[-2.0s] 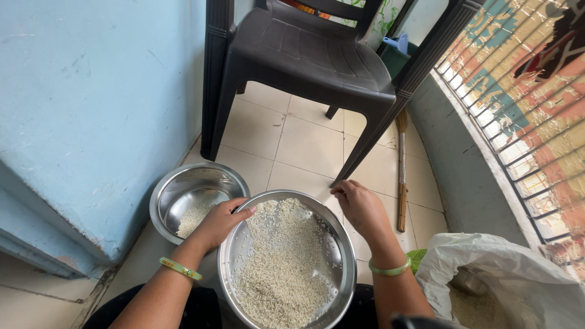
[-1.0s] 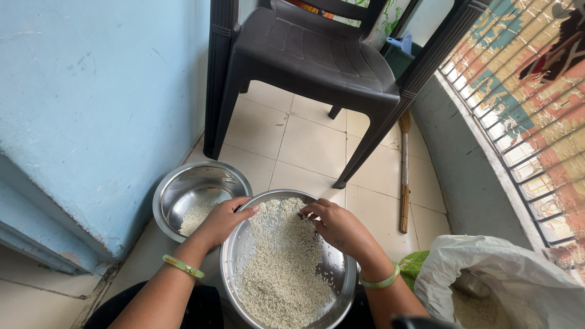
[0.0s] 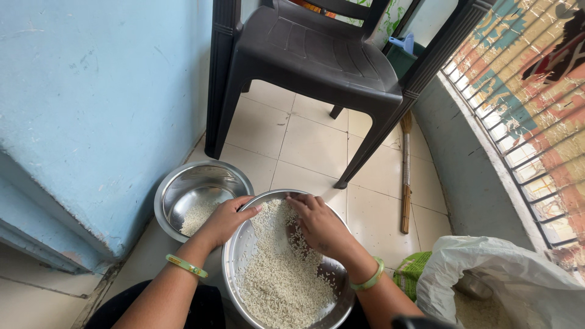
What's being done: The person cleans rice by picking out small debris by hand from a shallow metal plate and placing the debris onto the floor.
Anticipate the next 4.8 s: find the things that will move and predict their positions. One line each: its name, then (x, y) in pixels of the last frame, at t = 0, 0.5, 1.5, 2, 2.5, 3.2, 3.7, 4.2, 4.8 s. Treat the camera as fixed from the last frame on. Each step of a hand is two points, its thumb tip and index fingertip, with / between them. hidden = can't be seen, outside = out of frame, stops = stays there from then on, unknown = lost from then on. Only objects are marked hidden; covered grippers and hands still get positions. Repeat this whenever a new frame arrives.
right hand: (301, 219)/(287, 200) (298, 224)/(284, 211) (283, 223)/(281, 216) (285, 220)/(279, 208) (288, 219)/(285, 208) (285, 214)/(289, 209) (361, 188)/(370, 191) (314, 207)/(307, 199) (275, 242)/(255, 241)

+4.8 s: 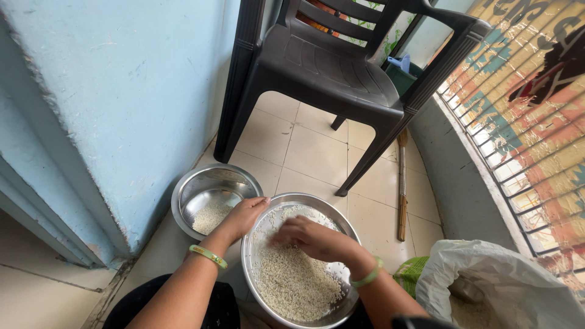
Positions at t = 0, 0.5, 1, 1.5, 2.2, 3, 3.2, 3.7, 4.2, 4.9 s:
right hand: (290, 240)/(272, 238) (331, 229)/(321, 223) (319, 272)/(305, 265) (295, 296)/(274, 291) (325, 305)/(305, 299) (340, 291)/(329, 293) (337, 304)/(325, 309) (315, 273)/(314, 266) (320, 268)/(318, 261) (353, 234)/(349, 226)

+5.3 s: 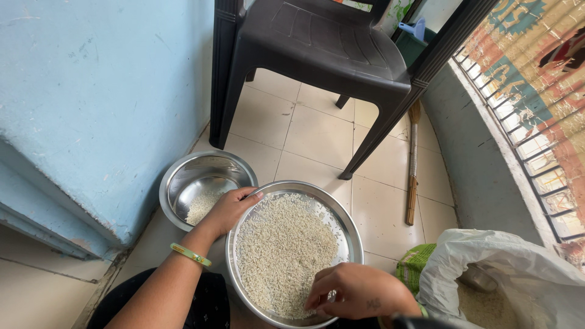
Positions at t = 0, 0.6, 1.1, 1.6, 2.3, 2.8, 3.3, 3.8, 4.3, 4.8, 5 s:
right hand: (320, 310)/(308, 308) (334, 252)/(322, 250) (308, 256)/(293, 248) (334, 234)/(326, 219) (259, 302)/(246, 287) (313, 256)/(305, 246) (327, 228)/(319, 221) (337, 236)/(333, 228) (321, 280)/(308, 279) (306, 250)/(288, 239) (338, 243)/(326, 250)

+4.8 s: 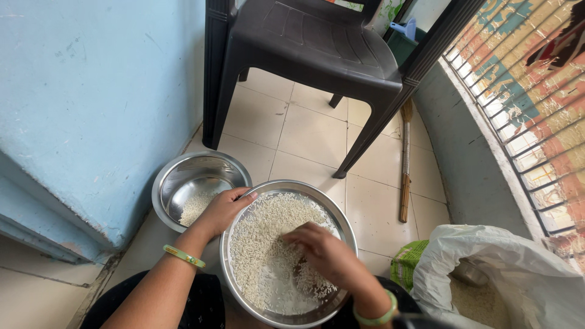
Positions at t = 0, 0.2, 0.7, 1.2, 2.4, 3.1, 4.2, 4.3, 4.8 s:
right hand: (301, 249)/(284, 239) (333, 243)/(322, 250) (316, 270)/(299, 274) (335, 222)/(325, 214) (319, 267)/(312, 255) (309, 246)/(313, 239) (271, 271)/(273, 266) (270, 272)/(272, 266) (291, 257)/(292, 251)

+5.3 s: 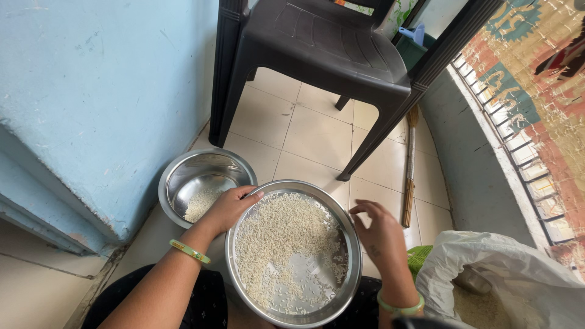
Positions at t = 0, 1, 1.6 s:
right hand: (352, 217)/(352, 212) (327, 232)/(317, 211) (316, 252)/(304, 244)

